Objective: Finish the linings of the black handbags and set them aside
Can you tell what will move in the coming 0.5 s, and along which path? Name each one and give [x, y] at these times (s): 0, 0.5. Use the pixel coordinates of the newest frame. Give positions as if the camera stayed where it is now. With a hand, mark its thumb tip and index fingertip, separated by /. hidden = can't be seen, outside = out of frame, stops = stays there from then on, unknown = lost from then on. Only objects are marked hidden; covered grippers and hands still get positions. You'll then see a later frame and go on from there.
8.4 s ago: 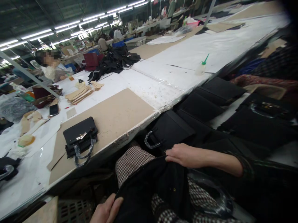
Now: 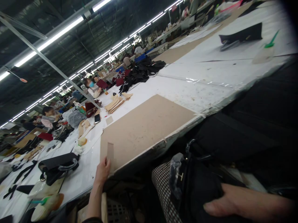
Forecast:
black handbag with gold clasp: [198, 188] outside
tan cardboard strip: [110, 156] outside
left hand: [112, 159]/[112, 158] outside
right hand: [213, 214]/[192, 201] outside/[203, 210]

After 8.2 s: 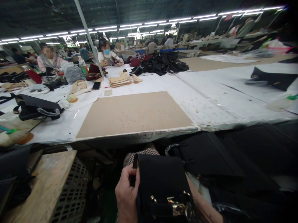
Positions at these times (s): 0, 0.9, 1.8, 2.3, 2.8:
black handbag with gold clasp: [162, 187] [161, 189] [169, 189] [179, 196] [176, 199]
left hand: [140, 169]/[138, 173] [135, 169]/[136, 171] [145, 175]/[144, 176] [153, 181]/[150, 179] [149, 188]/[145, 186]
right hand: [182, 171]/[173, 170] [178, 173]/[171, 169] [174, 171]/[167, 162] [180, 174]/[175, 164] [181, 175]/[177, 167]

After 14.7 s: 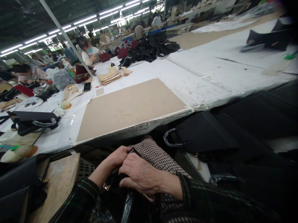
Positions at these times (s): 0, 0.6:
black handbag with gold clasp: [128, 195] [161, 181]
left hand: [133, 159]/[133, 161] [145, 159]/[145, 162]
right hand: [120, 187]/[122, 178] [157, 160]/[152, 147]

